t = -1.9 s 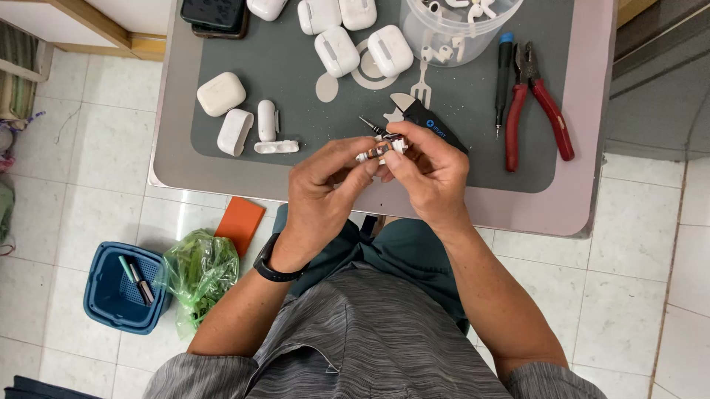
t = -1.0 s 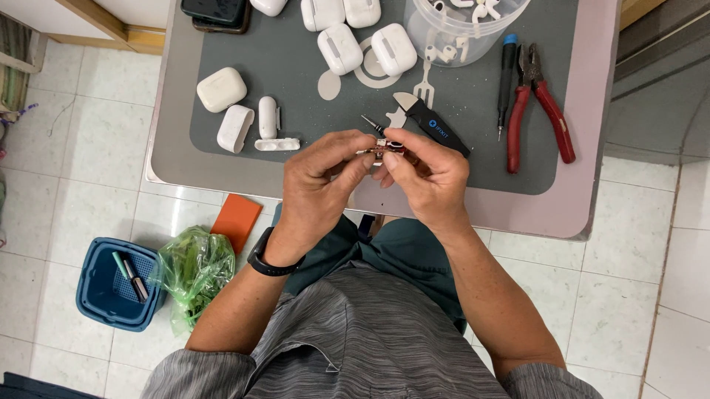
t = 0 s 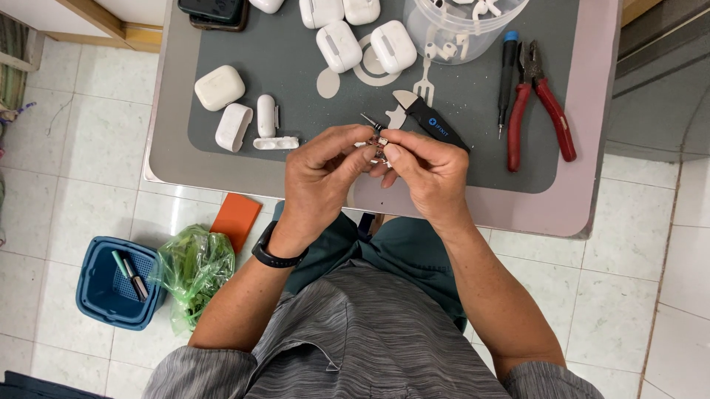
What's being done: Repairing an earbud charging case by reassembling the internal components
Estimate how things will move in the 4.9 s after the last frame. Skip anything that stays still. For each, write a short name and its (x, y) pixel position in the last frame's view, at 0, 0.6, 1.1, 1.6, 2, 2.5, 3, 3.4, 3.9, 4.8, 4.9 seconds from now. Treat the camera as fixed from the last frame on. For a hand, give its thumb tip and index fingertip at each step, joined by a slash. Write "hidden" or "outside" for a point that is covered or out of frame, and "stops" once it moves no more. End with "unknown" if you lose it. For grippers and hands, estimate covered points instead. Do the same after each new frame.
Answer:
red circuit board assembly on white frame: (377, 150) (376, 146) (375, 146) (376, 154) (381, 157) (383, 161) (386, 157) (395, 143) (391, 147) stops
narrow white plastic insert with two holes: (275, 142) (275, 142) (275, 142) (275, 142) (275, 142) (275, 142) (275, 142) (275, 142) (283, 139) (294, 137) (293, 139)
left hand: (373, 152)/(370, 129) (363, 157)/(356, 119) (365, 171)/(348, 124) (364, 172)/(351, 132) (374, 180)/(360, 136) (367, 178)/(359, 143) (364, 170)/(361, 146) (295, 155)/(290, 132) (273, 149)/(273, 141) (280, 141)/(284, 130) (282, 145)/(283, 132)
right hand: (386, 150)/(382, 136) (379, 160)/(389, 120) (377, 161)/(379, 132) (382, 167)/(381, 133) (389, 169)/(391, 134) (399, 167)/(396, 135) (409, 155)/(403, 132) (413, 157)/(413, 135) (405, 161)/(410, 138) stops

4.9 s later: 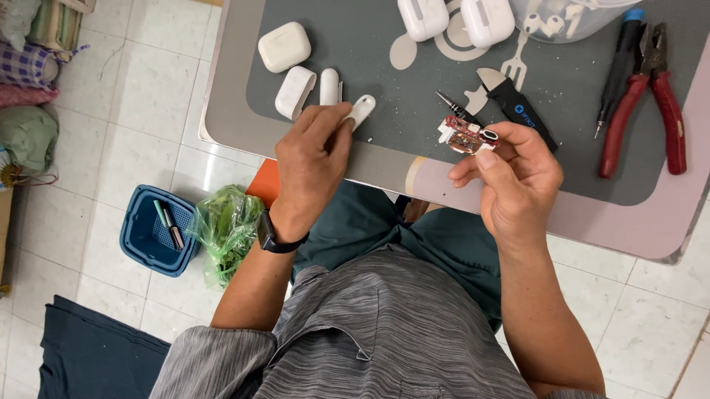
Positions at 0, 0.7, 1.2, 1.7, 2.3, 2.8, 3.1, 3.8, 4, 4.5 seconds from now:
narrow white plastic insert with two holes: (356, 114) (347, 121) (339, 114) (316, 80) (360, 120) (388, 151) (327, 103) (327, 230) (362, 202) hidden
left hand: (347, 121)/(352, 107) (337, 131)/(336, 117) (331, 128)/(328, 105) (310, 96)/(300, 75) (339, 142)/(343, 133) (375, 159)/(366, 132) (316, 117)/(309, 97) (323, 237)/(334, 221) (357, 204)/(364, 194) (389, 184)/(387, 175)

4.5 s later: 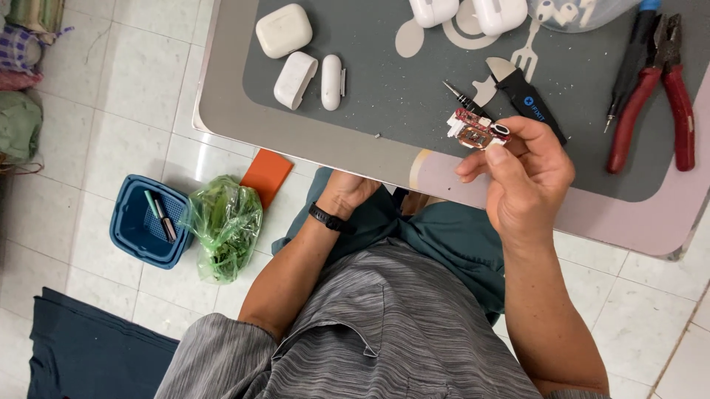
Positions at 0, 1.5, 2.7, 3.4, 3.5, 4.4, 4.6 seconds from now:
narrow white plastic insert with two holes: hidden hidden (328, 157) (333, 126) (352, 127) (336, 80) (370, 104)
left hand: (388, 176)/(386, 166) (418, 174)/(418, 188) (329, 171)/(342, 149) (327, 131)/(331, 115) (342, 136)/(349, 115) (324, 93)/(324, 70) (344, 115)/(355, 115)

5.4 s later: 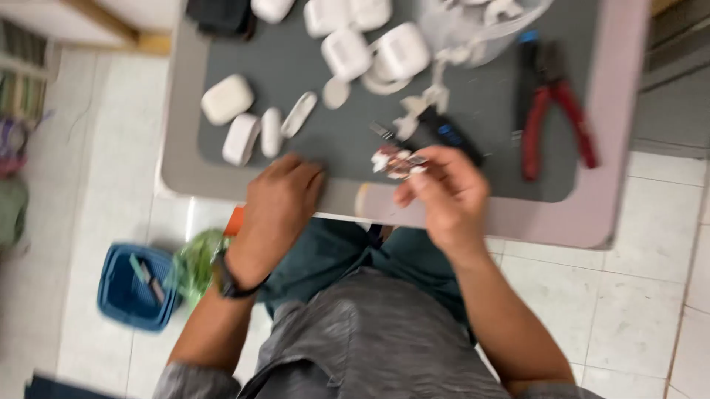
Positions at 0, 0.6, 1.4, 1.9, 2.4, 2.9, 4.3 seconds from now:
narrow white plastic insert with two holes: (298, 114) (298, 114) (298, 114) (298, 132) (327, 147) (318, 145) (332, 156)
left hand: (320, 175)/(319, 178) (349, 68)/(336, 82) (271, 122)/(278, 100) (300, 144)/(293, 123) (328, 157)/(330, 146) (321, 158)/(319, 139) (332, 171)/(317, 143)
right hand: (415, 176)/(418, 158) (419, 178)/(421, 155) (402, 176)/(401, 155) (403, 176)/(407, 152) stops

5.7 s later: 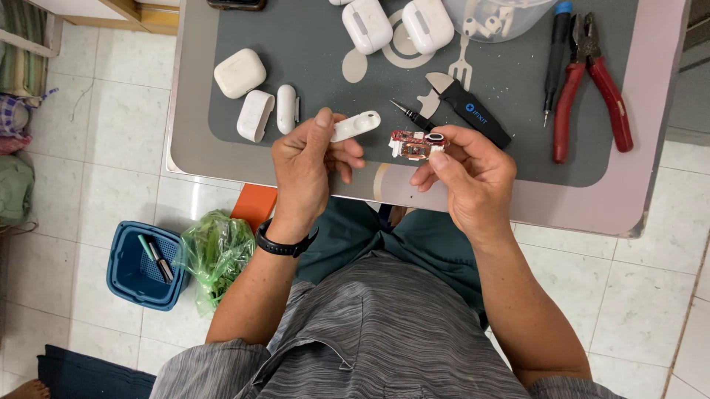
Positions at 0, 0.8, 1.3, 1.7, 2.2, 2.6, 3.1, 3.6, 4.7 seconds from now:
narrow white plastic insert with two holes: (354, 126) (347, 122) (349, 127) (332, 136) (333, 130) (337, 130) (343, 132) (352, 125) (345, 115)
left hand: (323, 112)/(348, 121) (342, 133)/(337, 120) (343, 140)/(340, 116) (328, 147)/(330, 118) (336, 150)/(323, 117) (327, 143)/(330, 114) (329, 141)/(336, 128) (337, 133)/(334, 117) (326, 131)/(327, 121)

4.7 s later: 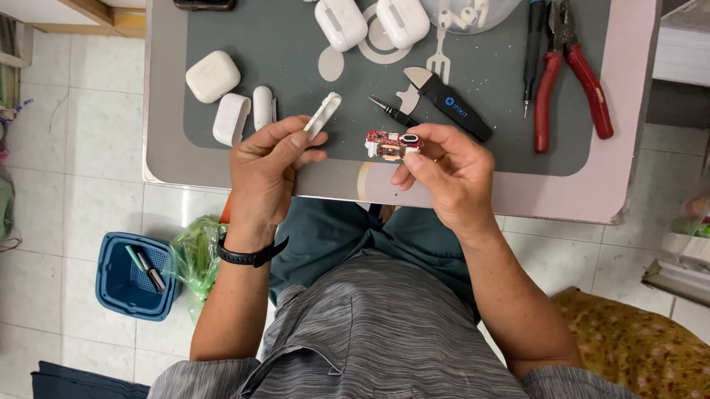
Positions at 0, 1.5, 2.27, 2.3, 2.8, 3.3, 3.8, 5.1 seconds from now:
red circuit board assembly on white frame: (393, 145) (396, 142) (399, 139) (400, 139) (419, 130) (411, 136) (409, 139) (411, 149)
white charging case lid with hinge: (264, 107) (272, 100) (273, 108) (277, 109) (358, 114) (372, 120) (366, 124) (374, 124)
left hand: (303, 134)/(304, 123) (280, 120)/(262, 86) (283, 125)/(266, 91) (285, 125)/(266, 89) (355, 140)/(365, 120) (391, 149)/(388, 122) (375, 147)/(385, 137) (368, 154)/(379, 124)
right hand: (408, 158)/(411, 133) (412, 155)/(414, 129) (419, 149)/(418, 124) (420, 149)/(418, 124) (449, 135)/(436, 111) (437, 139)/(431, 109) (438, 139)/(429, 109) (438, 147)/(430, 119)

